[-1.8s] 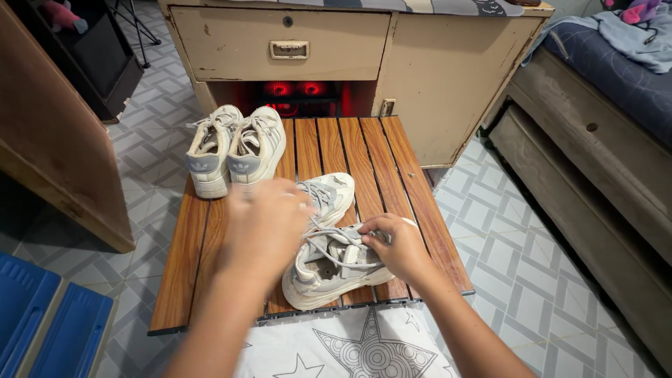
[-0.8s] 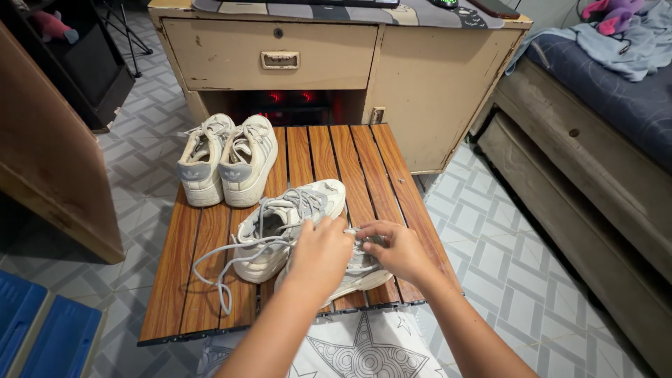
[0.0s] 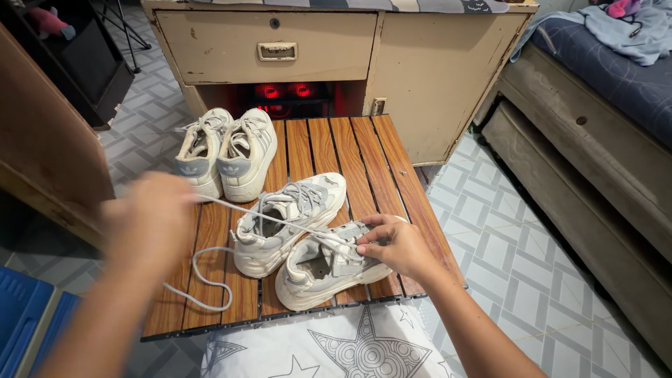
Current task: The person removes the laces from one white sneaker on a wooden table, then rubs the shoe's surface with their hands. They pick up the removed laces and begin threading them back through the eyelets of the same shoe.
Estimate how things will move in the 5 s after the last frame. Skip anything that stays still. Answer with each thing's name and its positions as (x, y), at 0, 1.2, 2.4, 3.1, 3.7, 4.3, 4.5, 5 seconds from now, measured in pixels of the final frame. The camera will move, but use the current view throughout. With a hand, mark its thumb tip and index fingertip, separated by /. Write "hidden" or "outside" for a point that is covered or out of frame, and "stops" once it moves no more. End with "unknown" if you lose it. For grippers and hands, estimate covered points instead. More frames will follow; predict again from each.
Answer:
white and grey chunky sneaker: (336, 266) (333, 261) (340, 261) (351, 258) (352, 259) (346, 261) stops
left hand: (179, 195)/(184, 196) (248, 198)/(251, 198) (323, 262)/(323, 262) (347, 228)/(354, 231) (340, 217)/(354, 226) (338, 245)/(347, 235) (339, 249)/(348, 237) (340, 256)/(349, 242)
right hand: (361, 250)/(361, 242) (358, 249)/(356, 241) (351, 244)/(346, 221) (400, 209)/(391, 216) (372, 252)/(389, 221) (357, 249)/(362, 217) (349, 263)/(349, 224) (351, 270)/(346, 241)

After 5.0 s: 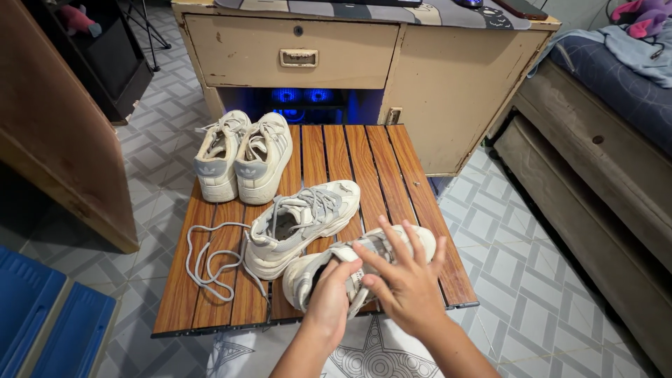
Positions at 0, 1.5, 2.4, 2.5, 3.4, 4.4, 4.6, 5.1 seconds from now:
white and grey chunky sneaker: (300, 225) (300, 225) (300, 225) (300, 225) (300, 225) (300, 225) (300, 225) (312, 199)
left hand: (353, 262)/(361, 247) (334, 225)/(353, 227) (343, 222)/(356, 226) (346, 233)/(342, 244) (344, 236)/(345, 248) (355, 256)/(353, 242) (290, 248)/(283, 223) (292, 227)/(282, 220)
right hand: (364, 275)/(359, 247) (372, 272)/(395, 233) (374, 318)/(354, 283) (400, 290)/(392, 266) (376, 266)/(402, 225) (402, 251)/(413, 224) (407, 250)/(424, 229) (402, 230)/(412, 216)

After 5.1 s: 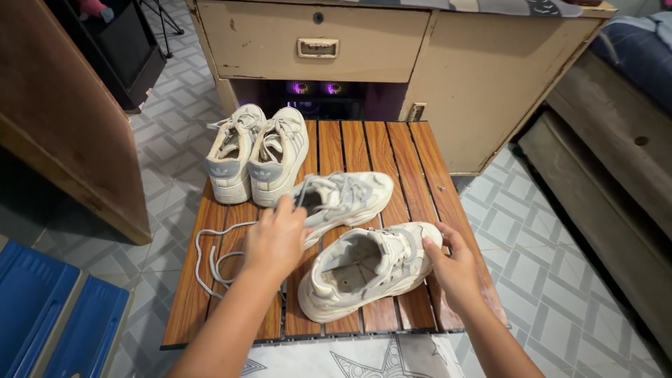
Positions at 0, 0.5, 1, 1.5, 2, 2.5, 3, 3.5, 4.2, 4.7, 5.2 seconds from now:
white and grey chunky sneaker: (369, 270) (365, 261) (356, 279) (360, 290) (358, 291) (358, 291) (356, 286) (358, 286) (356, 292) (355, 290) (357, 281)
white and grey chunky sneaker: (332, 205) (343, 171) (340, 179) stops
left hand: (310, 232)/(298, 224) (335, 197)/(325, 188) (344, 232)/(334, 248) (355, 264)/(342, 255) (346, 256)/(338, 265) (341, 251)/(339, 258) (341, 248)/(338, 257) (344, 249)/(344, 254) (343, 252)/(339, 257) (344, 251)/(341, 259) (349, 259)/(332, 258)
right hand: (426, 239)/(436, 224) (421, 231)/(431, 218) (412, 278)/(418, 269) (355, 322)/(366, 274) (432, 308)/(436, 284) (376, 338)/(380, 290) (379, 366)/(367, 309) (381, 320)/(408, 276) (393, 324)/(396, 288) (395, 305)/(400, 305) (404, 310)/(422, 252)

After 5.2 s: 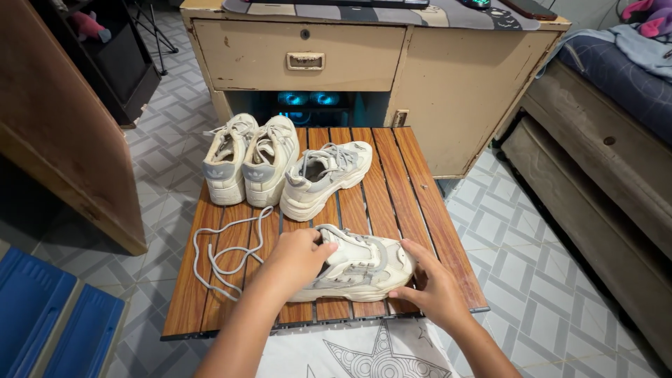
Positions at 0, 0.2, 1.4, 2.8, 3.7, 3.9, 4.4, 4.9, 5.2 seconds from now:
white and grey chunky sneaker: (344, 267) (346, 264) (331, 275) (339, 259) (327, 262) (326, 262) (325, 260) (326, 259) (337, 262)
left hand: (335, 245)/(320, 246) (345, 283)/(321, 261) (316, 237)/(303, 227) (334, 218)/(335, 221) (331, 292)/(324, 271) (335, 285)/(325, 267) (327, 270)/(320, 257) (328, 253)/(328, 243) (336, 255)/(330, 247)
right hand: (389, 294)/(404, 240) (392, 293)/(409, 239) (387, 293)/(376, 244) (349, 289)/(373, 239) (345, 255)/(331, 247) (335, 247)/(316, 239) (332, 229)/(337, 218) (349, 223)/(344, 209) (382, 263)/(389, 236)

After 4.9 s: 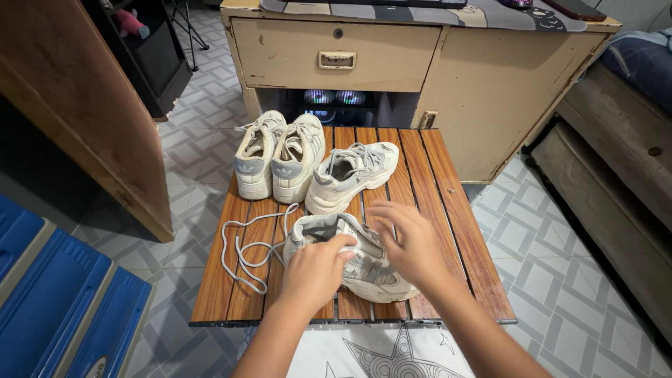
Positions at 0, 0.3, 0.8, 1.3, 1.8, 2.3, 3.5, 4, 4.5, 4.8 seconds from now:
white and grey chunky sneaker: (351, 259) (360, 263) (361, 262) (362, 264) (361, 266) (359, 265) (361, 264) (366, 265) (366, 268) (358, 257)
left hand: (353, 253)/(353, 244) (360, 256)/(354, 248) (358, 254)/(356, 250) (359, 258)/(357, 242) (359, 258)/(357, 240) (357, 256)/(354, 240) (358, 258)/(365, 251) (353, 270)/(357, 253) (349, 260)/(341, 265) (332, 250)/(328, 262)
right hand: (375, 224)/(371, 210) (406, 267)/(415, 239) (370, 292)/(367, 269) (371, 279)/(370, 255) (373, 277)/(374, 263) (373, 263)/(370, 257) (376, 292)/(377, 261) (401, 293)/(414, 257) (403, 282)/(410, 242) outside/(324, 310)

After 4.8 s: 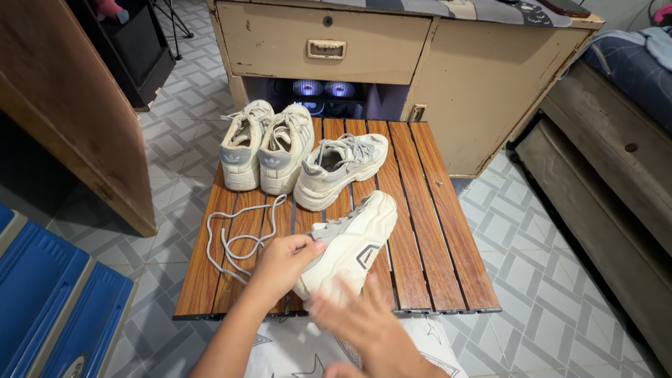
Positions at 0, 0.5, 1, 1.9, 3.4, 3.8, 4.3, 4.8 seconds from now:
white and grey chunky sneaker: (349, 250) (346, 263) (363, 275) (386, 299) (400, 304) (412, 299) (399, 293) (367, 271)
left hand: (323, 244)/(318, 256) (326, 258)/(320, 262) (379, 332)/(373, 324) (426, 358)/(409, 355) outside/(427, 333) (398, 336)/(355, 286) (397, 336)/(371, 287) (352, 277)/(350, 272)
right hand: (324, 374)/(315, 304) (401, 236)/(414, 203) (385, 245)/(399, 226) (392, 230)/(390, 215) (388, 247)/(409, 218) (411, 235)/(409, 225) (415, 229)/(401, 224) (376, 268)/(372, 257)

